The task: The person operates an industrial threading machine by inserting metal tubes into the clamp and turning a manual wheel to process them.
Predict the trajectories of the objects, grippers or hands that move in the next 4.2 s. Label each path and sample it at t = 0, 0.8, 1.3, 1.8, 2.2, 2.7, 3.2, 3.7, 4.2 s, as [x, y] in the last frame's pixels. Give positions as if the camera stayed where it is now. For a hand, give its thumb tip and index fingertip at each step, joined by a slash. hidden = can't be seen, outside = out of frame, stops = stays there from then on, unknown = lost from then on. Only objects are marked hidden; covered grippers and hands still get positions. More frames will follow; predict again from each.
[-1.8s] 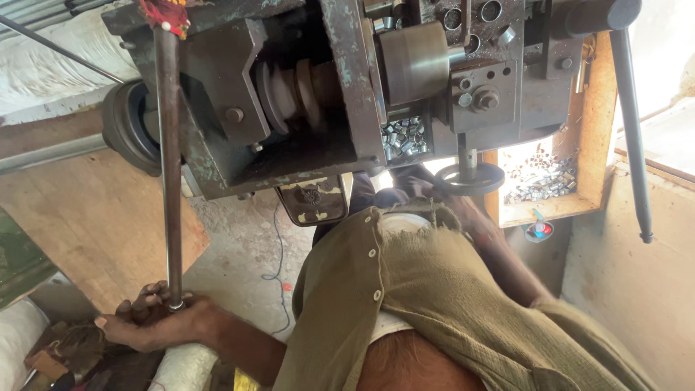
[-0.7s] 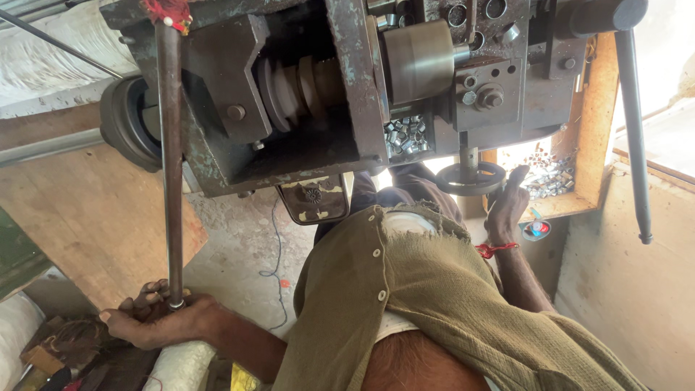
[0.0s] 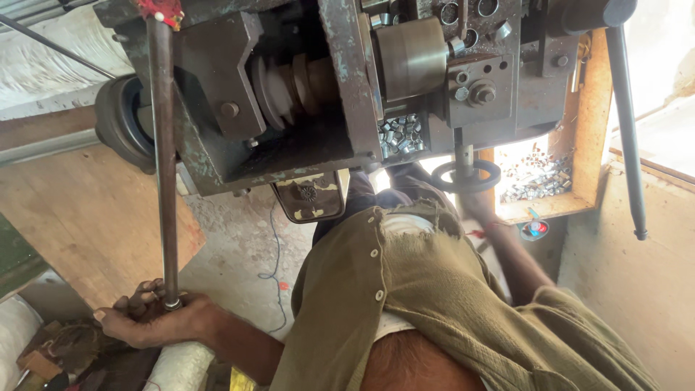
right hand: [450, 171]/[455, 170] [460, 188]/[449, 186] [491, 174]/[468, 188] [520, 168]/[493, 198] [522, 163]/[495, 194] [463, 172]/[458, 177] [457, 179]/[457, 179] [442, 187]/[440, 180] [516, 171]/[484, 199]

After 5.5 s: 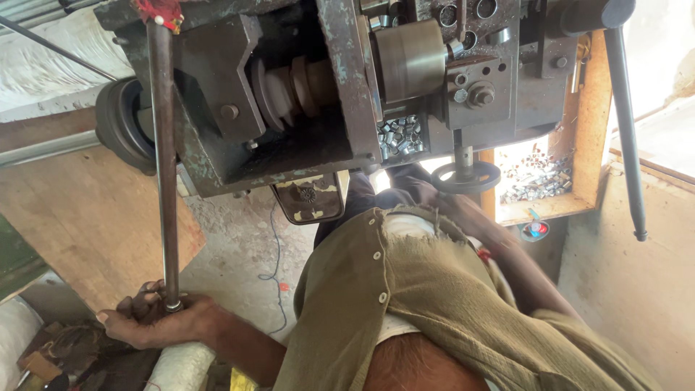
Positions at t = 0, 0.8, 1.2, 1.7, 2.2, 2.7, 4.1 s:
left hand: [101, 320]/[130, 307] [98, 320]/[124, 305] [101, 317]/[126, 303] [101, 319]/[127, 305] [97, 319]/[123, 306] [115, 322]/[135, 304] [99, 321]/[126, 305]
right hand: [437, 201]/[437, 201] [442, 194]/[446, 183] [516, 171]/[484, 194] [521, 164]/[494, 197] [446, 182]/[445, 181] [459, 181]/[459, 176] [524, 168]/[497, 198]

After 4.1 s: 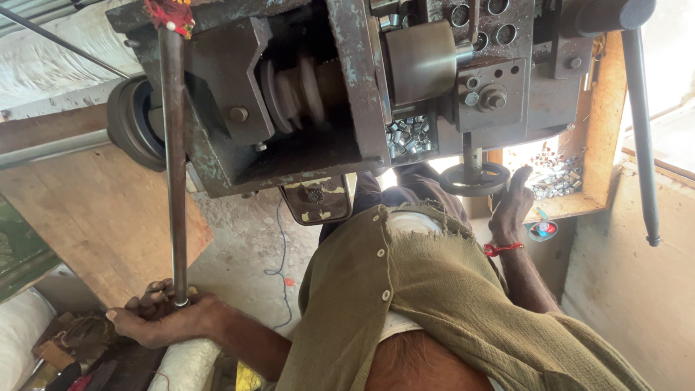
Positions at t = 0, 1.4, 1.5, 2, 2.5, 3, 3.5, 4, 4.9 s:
right hand: [533, 170]/[505, 199] [453, 200]/[450, 202] [499, 188]/[481, 189] [515, 176]/[488, 174] [530, 169]/[501, 199] [459, 196]/[459, 194] [451, 197]/[444, 181] [474, 196]/[466, 189] [532, 173]/[502, 200]

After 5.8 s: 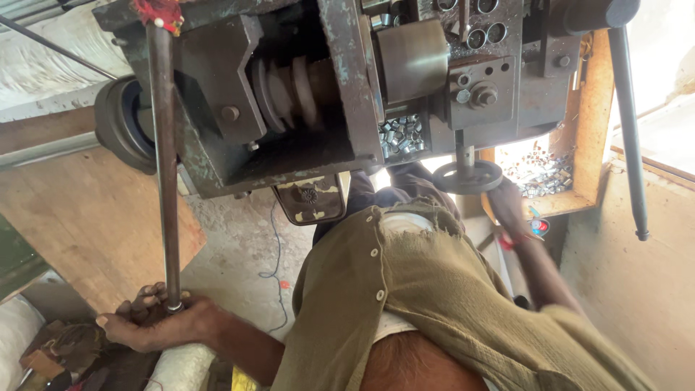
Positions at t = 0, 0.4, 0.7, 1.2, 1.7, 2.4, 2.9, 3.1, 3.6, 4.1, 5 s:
left hand: [103, 321]/[128, 307] [116, 329]/[137, 307] [101, 327]/[125, 307] [101, 322]/[128, 307] [101, 321]/[128, 303] [103, 320]/[129, 306] [133, 323]/[133, 299] [99, 319]/[127, 299] [102, 321]/[128, 306] stops
right hand: [478, 183]/[469, 189] [456, 177]/[456, 175] [450, 198]/[438, 190] [483, 179]/[470, 176] [521, 165]/[490, 190] [455, 172]/[455, 170] [461, 177]/[454, 175] [436, 186]/[436, 186] [452, 199]/[462, 199] [522, 168]/[493, 197] [472, 171]/[467, 178]

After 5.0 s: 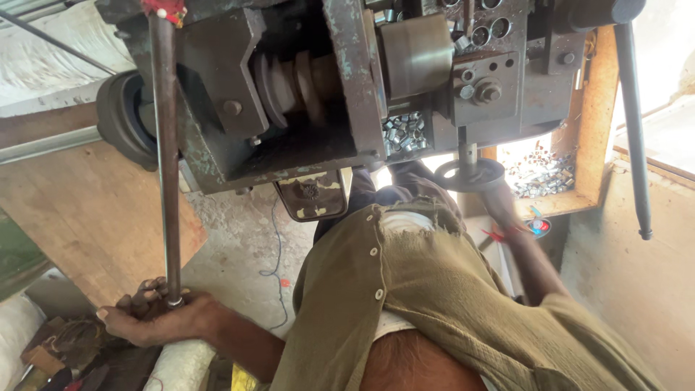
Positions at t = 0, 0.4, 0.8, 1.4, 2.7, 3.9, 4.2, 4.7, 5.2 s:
left hand: [103, 316]/[127, 303] [116, 321]/[139, 300] [101, 316]/[127, 304] [103, 311]/[130, 298] [97, 315]/[128, 300] [102, 312]/[127, 298] stops
right hand: [472, 173]/[466, 180] [456, 178]/[450, 175] [488, 189]/[465, 189] [519, 173]/[488, 183] [469, 197]/[452, 197] [515, 173]/[482, 191] [523, 169]/[497, 197] [492, 176]/[477, 194] [474, 204]/[460, 214]

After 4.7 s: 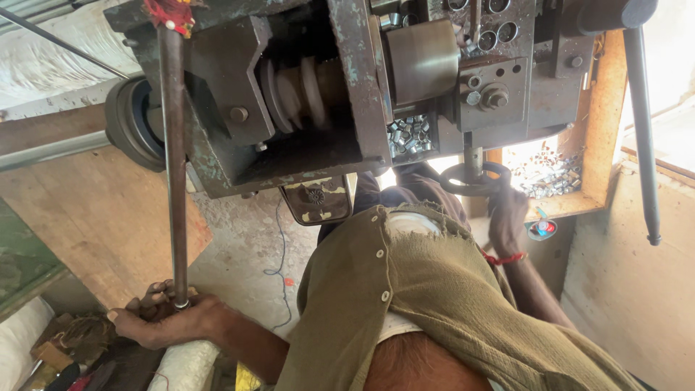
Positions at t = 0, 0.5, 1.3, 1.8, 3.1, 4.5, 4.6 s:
right hand: [499, 176]/[484, 194] [481, 203]/[466, 214] [458, 183]/[452, 174] [530, 171]/[495, 196] [440, 190]/[434, 193] [535, 166]/[504, 197] [536, 166]/[503, 195]

